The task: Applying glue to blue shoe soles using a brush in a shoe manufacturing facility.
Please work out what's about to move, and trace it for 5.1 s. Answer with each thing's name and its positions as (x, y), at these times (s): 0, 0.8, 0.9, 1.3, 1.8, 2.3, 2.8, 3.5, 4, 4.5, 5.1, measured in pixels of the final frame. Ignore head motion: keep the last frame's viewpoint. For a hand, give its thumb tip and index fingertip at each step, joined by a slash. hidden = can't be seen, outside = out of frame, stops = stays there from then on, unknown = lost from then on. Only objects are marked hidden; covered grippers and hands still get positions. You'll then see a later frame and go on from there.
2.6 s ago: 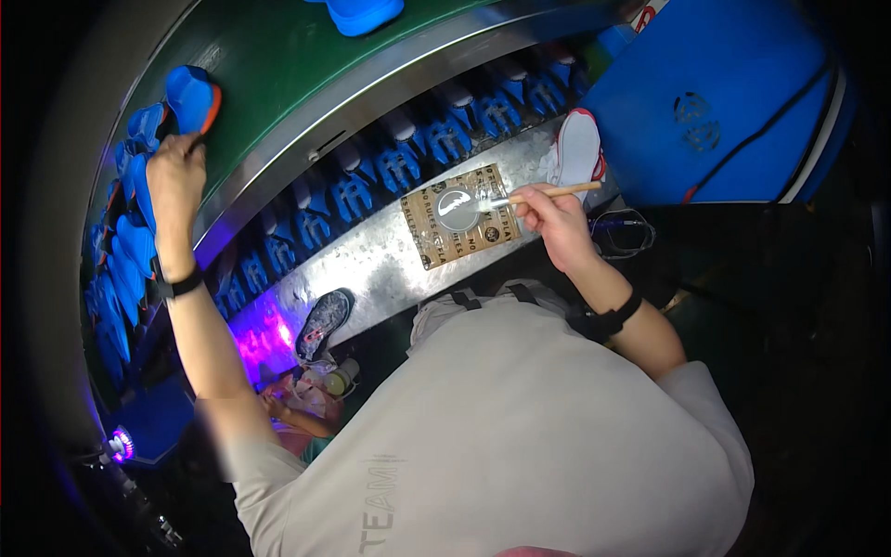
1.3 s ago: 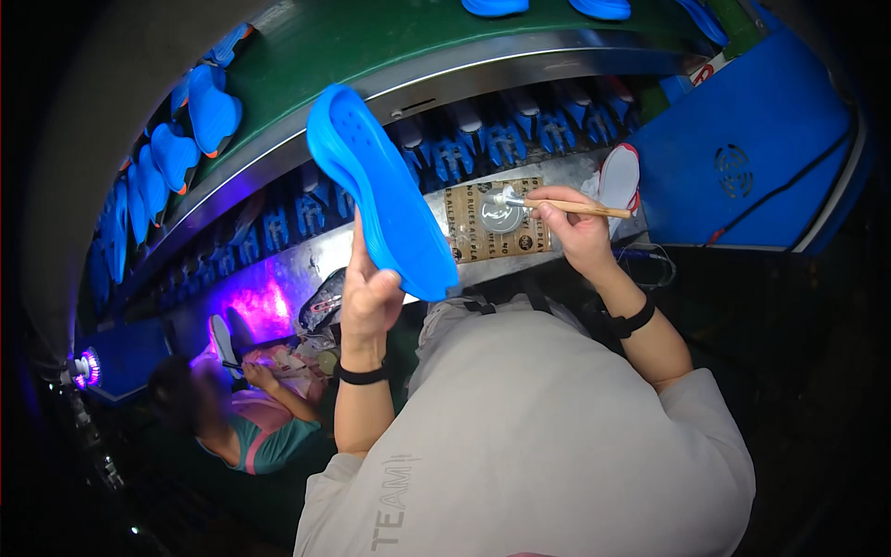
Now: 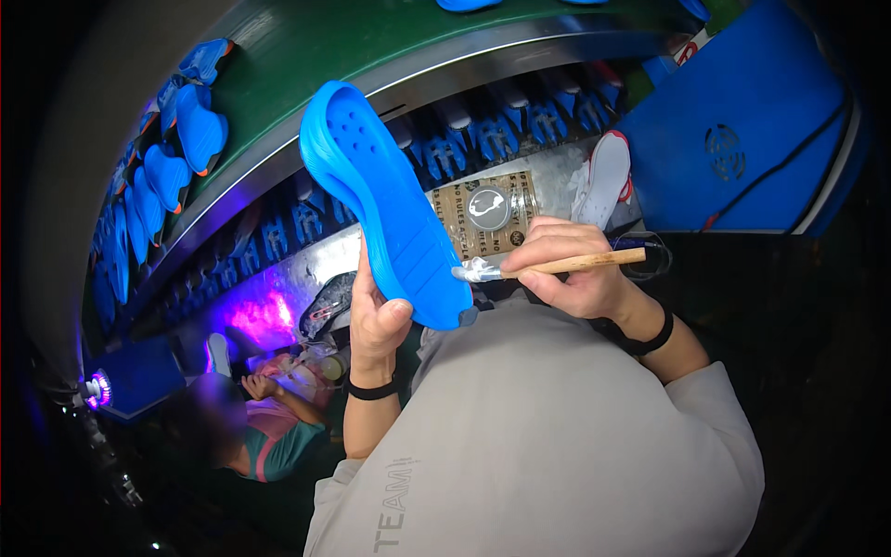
wooden-handled glue brush: (550, 266) (579, 248) (577, 250) (558, 244) (504, 207) (513, 213) (533, 218) (501, 210) (508, 266) (534, 287) (592, 267)
blue shoe sole: (387, 209) (294, 88) (281, 53) hidden hidden hidden hidden hidden hidden hidden hidden
blue shoe sole: (202, 130) (202, 130) (202, 130) (202, 130) (202, 130) (302, 264) (395, 298) (398, 297) (383, 280) (377, 268) hidden
blue shoe sole: (205, 60) (205, 60) (205, 60) (205, 60) (205, 60) (205, 60) (205, 60) (205, 60) (205, 60) (205, 60) (212, 88)
left hand: (406, 304)/(390, 216) (228, 98)/(307, 42) (208, 51)/(279, 4) (206, 157)/(247, 141) (213, 148)/(235, 150) (196, 282)/(190, 271) (381, 326)/(404, 280) (382, 329)/(403, 280) (369, 310)/(388, 263) (360, 292)/(379, 247) (244, 51)/(231, 52)
right hand: (522, 273)/(512, 263) (574, 252)/(556, 238) (573, 253)/(555, 238) (530, 248)/(520, 238) (496, 213)/(497, 212) (506, 217)/(506, 212) (515, 224)/(500, 212) (472, 229)/(459, 218) (483, 277)/(466, 271) (512, 303)/(494, 296) (586, 270)/(570, 256)

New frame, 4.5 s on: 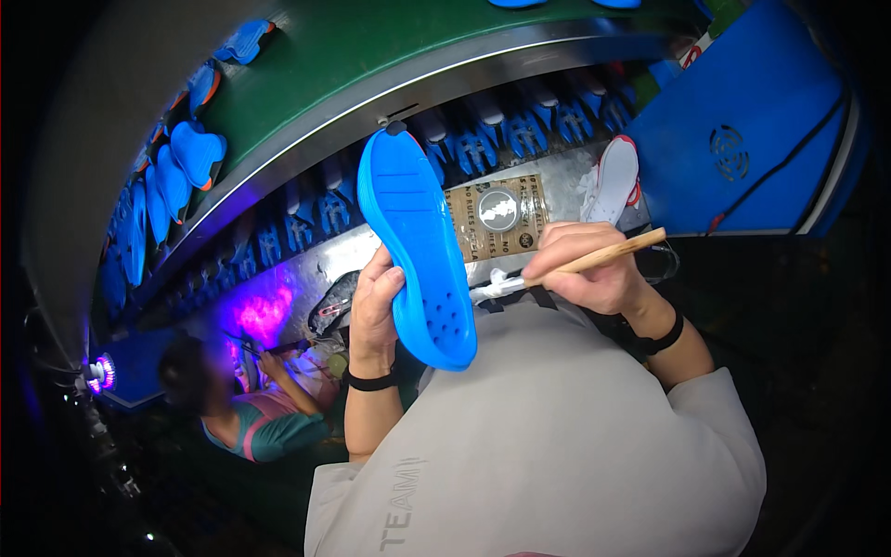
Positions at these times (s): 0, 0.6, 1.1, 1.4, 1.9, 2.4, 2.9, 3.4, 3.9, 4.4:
wooden-handled glue brush: (568, 266) (616, 253) (571, 229) (532, 217) (515, 205) (523, 204) (480, 203) (502, 240) (513, 240) (530, 285)
blue shoe sole: (245, 42) (265, 66) (288, 93) (279, 110) (316, 182) (345, 249) (378, 255) (381, 244) (380, 231) (362, 243)
left hand: (401, 269)/(417, 230) (281, 38)/(266, 38) (303, 106)/(296, 98) (301, 142)/(297, 146) (275, 214)/(345, 167) (357, 313)/(373, 235) (392, 316)/(395, 239) (383, 306)/(401, 236) (398, 314)/(399, 230) (395, 327)/(382, 230)
right hand: (548, 280)/(533, 273) (611, 256)/(596, 243) (559, 231)/(549, 226) (521, 221)/(516, 217) (509, 209)/(511, 206) (512, 210)/(509, 205) (461, 212)/(448, 200) (483, 251)/(471, 243) (496, 248)/(480, 236) (507, 296)/(494, 290)

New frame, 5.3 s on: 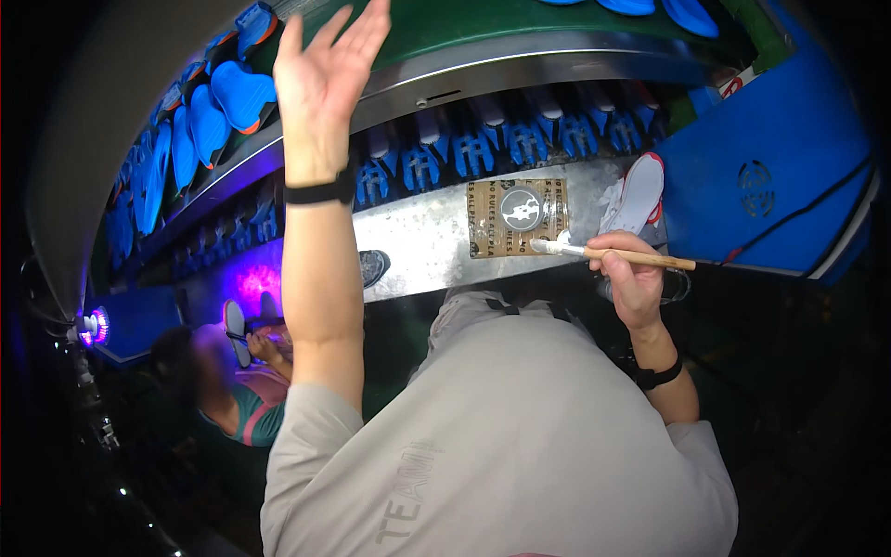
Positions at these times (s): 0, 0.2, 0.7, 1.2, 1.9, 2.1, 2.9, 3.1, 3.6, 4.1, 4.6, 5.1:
wooden-handled glue brush: (613, 255) (601, 253) (552, 205) (565, 201) (545, 212) (553, 221) (554, 265) (557, 277) (610, 249) (597, 248) (534, 206) (549, 211)
blue shoe sole: (242, 95) (245, 93) (264, 128) (415, 300) (455, 265) (452, 264) (432, 257) (431, 252) (452, 12) hidden hidden hidden
blue shoe sole: (255, 28) (255, 28) (255, 28) (255, 28) (255, 28) (255, 28) (255, 28) (255, 28) (280, 55) (300, 77) (315, 94) (319, 130)
left hand: (292, 21)/(350, 6) (237, 110)/(287, 85) (241, 215)/(254, 205) (354, 297)/(402, 245) (438, 283)/(449, 242) (434, 283)/(447, 243) (417, 280)/(431, 238) (414, 273)/(427, 231) outside (263, 51)/(264, 36) (294, 148)/(298, 152) (283, 180)/(342, 141)
right hand: (607, 258)/(592, 246) (590, 255)/(578, 245) (543, 209)/(542, 208) (550, 203)/(546, 199) (526, 213)/(515, 204) (527, 238)/(514, 228) (529, 276)/(519, 268) (533, 289)/(522, 281) (612, 250)/(594, 239) (581, 249)/(570, 240) (528, 211)/(529, 212) (534, 209)/(533, 205)

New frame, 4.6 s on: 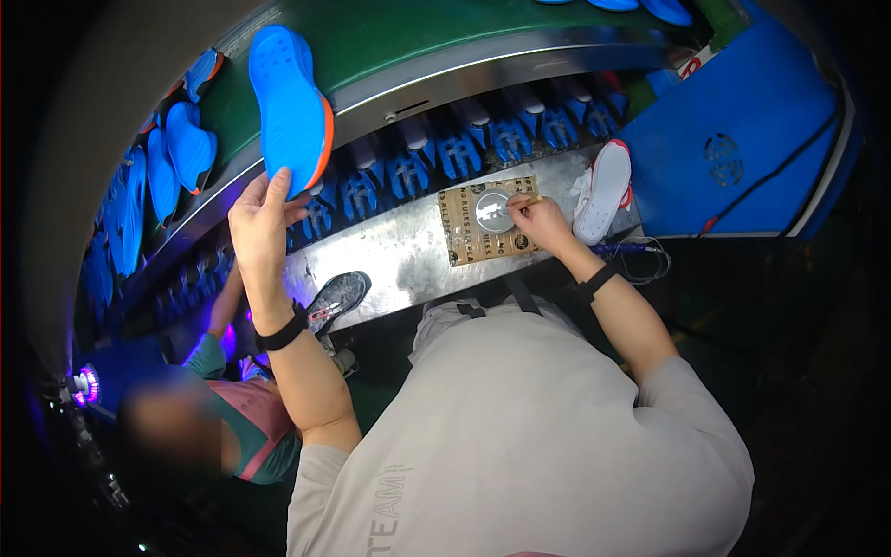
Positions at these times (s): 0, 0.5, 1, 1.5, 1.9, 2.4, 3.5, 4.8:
wooden-handled glue brush: (518, 205) (535, 208) (531, 209) (494, 218) (520, 252) (532, 269) (584, 241) (516, 208)
blue shoe sole: (291, 111) (298, 149) (342, 234) (383, 261) (375, 237) (366, 227) hidden hidden
blue shoe sole: (189, 145) (189, 145) (189, 145) (189, 145) (189, 145) (189, 145) (189, 145) (353, 339)
left hand: (275, 169)/(278, 174) (266, 204)/(323, 158) (363, 314)/(363, 229) (408, 347)/(410, 263) (393, 326)/(395, 239) (391, 327)/(383, 233) (233, 59)/(279, 46) (336, 344)/(394, 303)
right hand: (512, 210)/(513, 210) (520, 207)/(518, 203) (511, 216)/(502, 207) (469, 225)/(458, 211) (493, 266)/(483, 260) (507, 278)/(491, 270) (578, 242)/(560, 234) (501, 210)/(498, 207)

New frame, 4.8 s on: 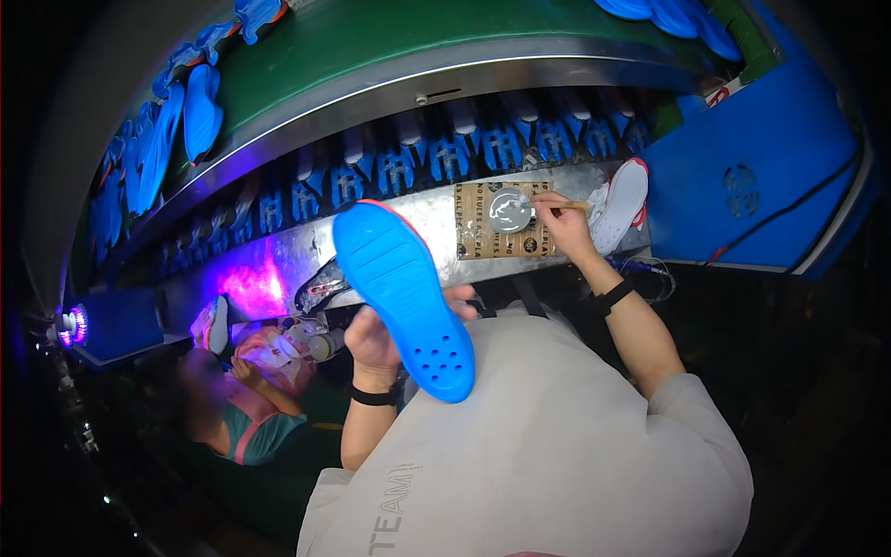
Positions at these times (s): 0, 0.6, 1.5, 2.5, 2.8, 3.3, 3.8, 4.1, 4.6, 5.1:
wooden-handled glue brush: (551, 205) (521, 213) (521, 246) (599, 264) (607, 269) (554, 230) (511, 213) (530, 217) (535, 224) (497, 215)
blue shoe sole: (406, 298) (430, 281) (400, 267) (397, 3) hidden hidden hidden hidden hidden hidden
blue shoe sole: (259, 14) (259, 14) (259, 14) hidden hidden (267, 22) (283, 91) (281, 130) (348, 216) (378, 238)
left hand: (378, 305)/(439, 272) (421, 304)/(441, 266) (394, 288)/(417, 252) outside outside/(300, 5) (271, 45)/(271, 34) (271, 135)/(283, 139) (250, 174)/(304, 137) (367, 296)/(385, 220) (396, 328)/(416, 243)
right hand: (537, 205)/(535, 202) (500, 221)/(490, 208) (499, 253)/(484, 244) (588, 274)/(573, 255) (599, 268)/(585, 255) (532, 232)/(528, 226) (508, 218)/(508, 215) (518, 220)/(518, 216) (514, 224)/(502, 209) (470, 217)/(461, 201)

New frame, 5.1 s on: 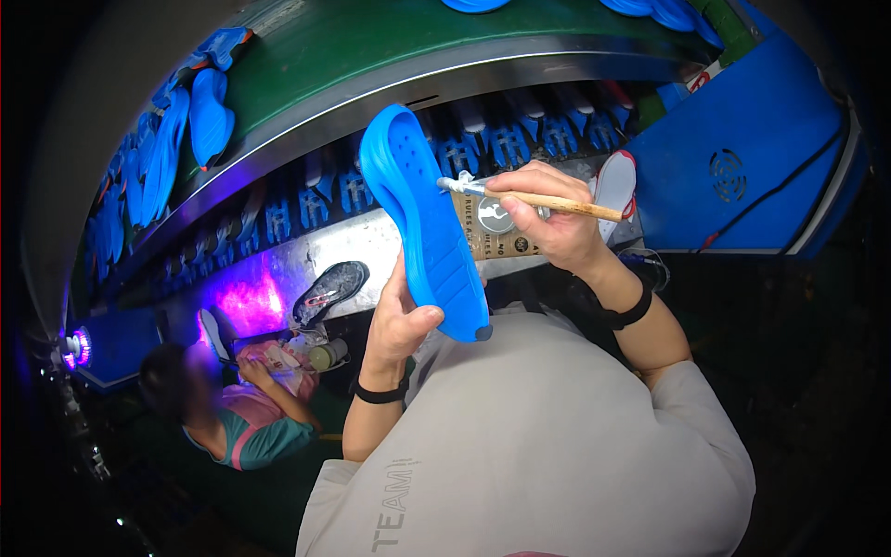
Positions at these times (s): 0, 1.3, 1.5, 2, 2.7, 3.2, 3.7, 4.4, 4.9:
wooden-handled glue brush: (530, 199) (559, 271) (603, 253) (561, 209) (399, 282) (514, 209) (472, 233) (527, 220) (509, 209)
blue shoe sole: (425, 224) (407, 192) (386, 138) hidden hidden hidden hidden hidden hidden
blue shoe sole: (210, 117) (210, 117) (210, 117) (210, 117) (210, 117) (210, 117) (206, 119) (330, 258) (399, 281)
left hand: (444, 311)/(447, 234) (420, 276)/(427, 208) (358, 194)/(418, 141) (445, 150)/(443, 141) (504, 279)/(500, 269) (225, 149)/(262, 158) (204, 143)/(228, 150) (232, 241)/(245, 225) (387, 294)/(429, 259)
right hand: (506, 202)/(497, 189) (535, 277)/(525, 269) (587, 256)/(577, 239) (532, 232)/(530, 199) (380, 321)/(354, 291) (493, 224)/(478, 185) (454, 253)/(435, 204) (513, 221)/(510, 215) (497, 216)/(497, 213)

